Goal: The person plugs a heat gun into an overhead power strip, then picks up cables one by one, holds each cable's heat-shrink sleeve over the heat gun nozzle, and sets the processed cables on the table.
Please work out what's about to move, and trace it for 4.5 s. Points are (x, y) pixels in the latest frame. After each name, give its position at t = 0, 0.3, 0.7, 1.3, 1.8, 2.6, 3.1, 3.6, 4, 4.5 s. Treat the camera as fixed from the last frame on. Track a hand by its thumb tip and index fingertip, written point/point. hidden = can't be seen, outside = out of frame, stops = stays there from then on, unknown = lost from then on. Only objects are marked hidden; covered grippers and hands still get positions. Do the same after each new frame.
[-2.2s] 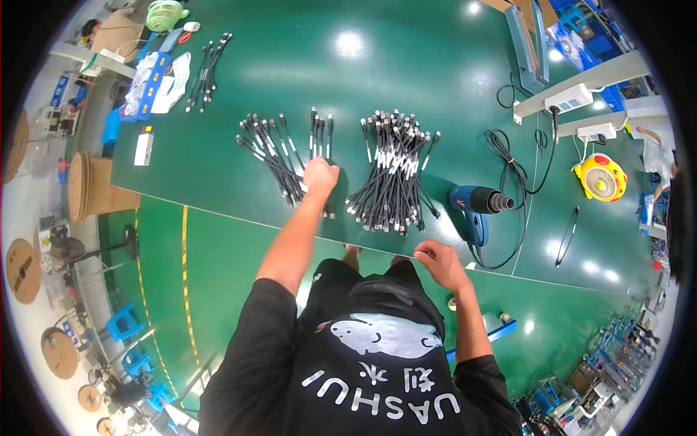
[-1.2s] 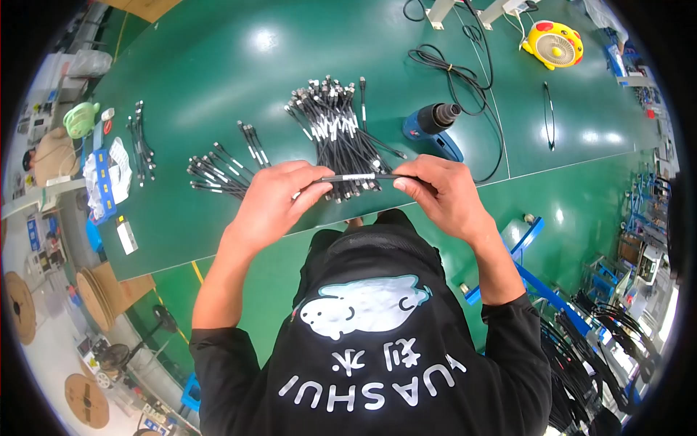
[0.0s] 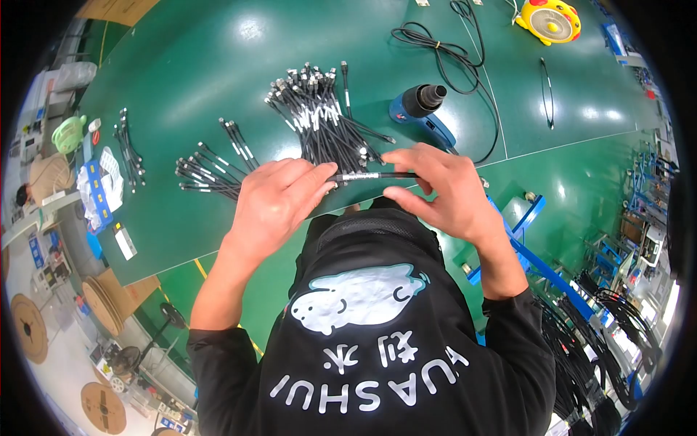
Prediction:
short black cable with white label: (360, 175) (361, 181) (371, 184) (375, 170) (445, 91) stops
left hand: (326, 186)/(332, 165) (333, 194)/(337, 171) (340, 197)/(346, 176) (343, 182)/(349, 156) (409, 86)/(409, 78) stops
right hand: (393, 187)/(393, 166) (380, 189)/(374, 171) (390, 195)/(382, 168) (409, 182)/(411, 159) (476, 110)/(479, 108) (473, 106)/(473, 108) stops

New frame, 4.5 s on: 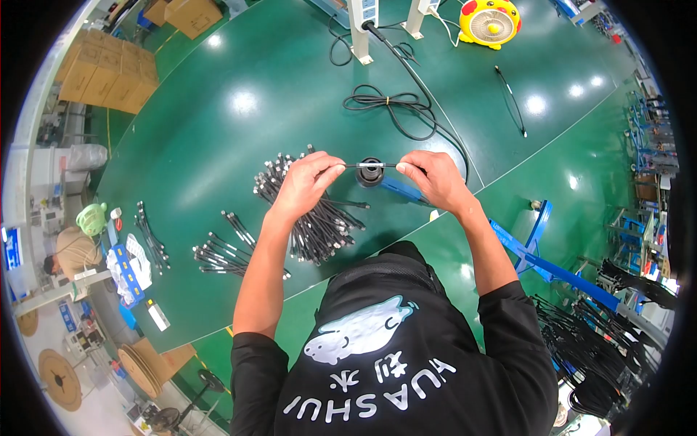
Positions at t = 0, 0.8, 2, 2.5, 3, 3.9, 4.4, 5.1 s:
short black cable with white label: (371, 165) (369, 163) (362, 165) (361, 165) (357, 164) (374, 163) (382, 164) (381, 164)
left hand: (341, 170)/(341, 166) (340, 170)/(340, 162) (333, 171)/(333, 165) (334, 170)/(334, 159) (330, 170)/(329, 160) (346, 166)/(342, 165) (355, 169)/(352, 164) (354, 170)/(351, 165)

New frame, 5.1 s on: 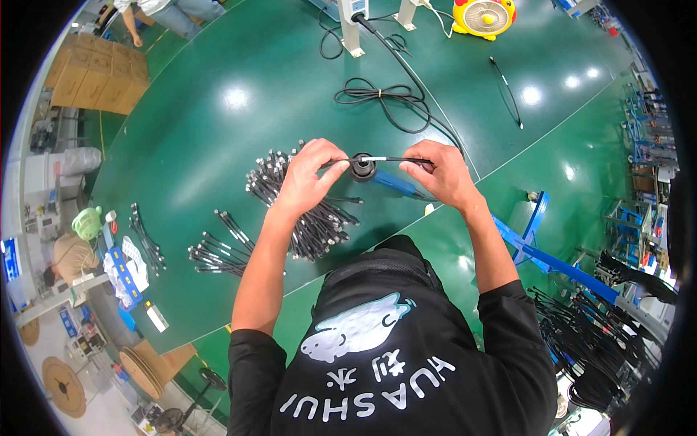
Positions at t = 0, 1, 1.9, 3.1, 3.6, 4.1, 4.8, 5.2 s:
short black cable with white label: (374, 159) (373, 160) (371, 159) (358, 157) (429, 135) (518, 92) (545, 100) (544, 96)
left hand: (345, 166)/(342, 161) (342, 161)/(342, 158) (344, 163)/(339, 157) (329, 160)/(326, 154) (306, 153)/(300, 133) (304, 211)/(305, 206) (327, 220)/(328, 218) (328, 217)/(329, 216)
right hand: (406, 166)/(409, 160) (405, 161)/(410, 162) (402, 167)/(410, 161) (391, 160)/(395, 159) (447, 158)/(450, 153) (530, 115)/(534, 111) (554, 120)/(560, 113) (553, 117)/(558, 111)

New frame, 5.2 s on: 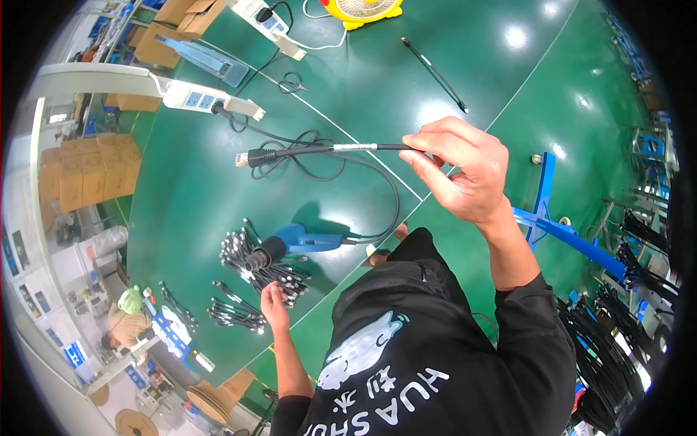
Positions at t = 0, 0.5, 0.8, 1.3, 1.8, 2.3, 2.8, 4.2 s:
short black cable with white label: (356, 146) (421, 86) (417, 82) (416, 81) (416, 81) (416, 81) (419, 81) (410, 97)
short black cable with white label: (435, 71) (435, 71) (435, 71) (435, 71) (435, 71) (449, 72) (462, 52) (462, 52)
yellow cartoon desk fan: (363, 8) (363, 8) (363, 8) outside outside outside stops
left hand: (274, 286)/(276, 283) (274, 292)/(279, 291) (275, 300)/(279, 299) (291, 321)/(294, 321) (297, 315)/(300, 316) (295, 312)/(297, 312) (297, 312)/(300, 313) (249, 301)/(248, 303)
right hand: (411, 153)/(412, 140) (421, 95)/(425, 95) (420, 85)/(426, 78) outside outside (450, 77)/(454, 73) (422, 90)/(433, 79) (275, 332)/(279, 326)

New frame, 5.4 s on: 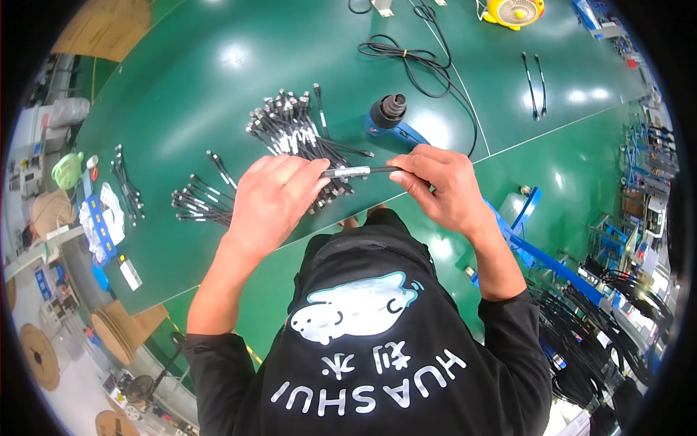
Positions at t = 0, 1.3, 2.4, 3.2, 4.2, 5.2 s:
short black cable with white label: (351, 171) (394, 160) (394, 152) (389, 160) (385, 153) (380, 156)
left hand: (321, 183)/(323, 163) (368, 174)/(378, 149) (356, 158)/(370, 137) (353, 166)/(368, 147) (350, 163)/(355, 144) (353, 171)/(357, 145)
right hand: (397, 176)/(393, 163) (410, 169)/(410, 149) (417, 160)/(416, 140) (391, 171)/(382, 152) (405, 160)/(403, 141) (389, 166)/(387, 141)

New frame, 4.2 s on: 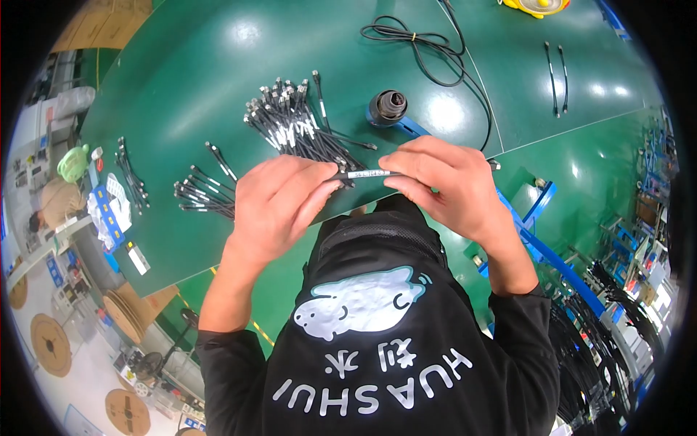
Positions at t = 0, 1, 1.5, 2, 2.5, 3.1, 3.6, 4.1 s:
short black cable with white label: (368, 173) (364, 175) (363, 174) (362, 167) (363, 162) (397, 113) (399, 98) (397, 99)
left hand: (330, 182)/(333, 164) (335, 188)/(338, 162) (335, 189)/(340, 160) (335, 181)/(337, 154) (337, 177)/(337, 151) (358, 120)/(361, 104) (366, 102)/(366, 90) (366, 105)/(364, 92)
right hand: (391, 181)/(389, 160) (374, 186)/(370, 159) (378, 182)/(377, 160) (381, 178)/(380, 156) (383, 173)/(381, 145) (429, 126)/(433, 117) (430, 109)/(434, 103) (430, 108)/(433, 103)

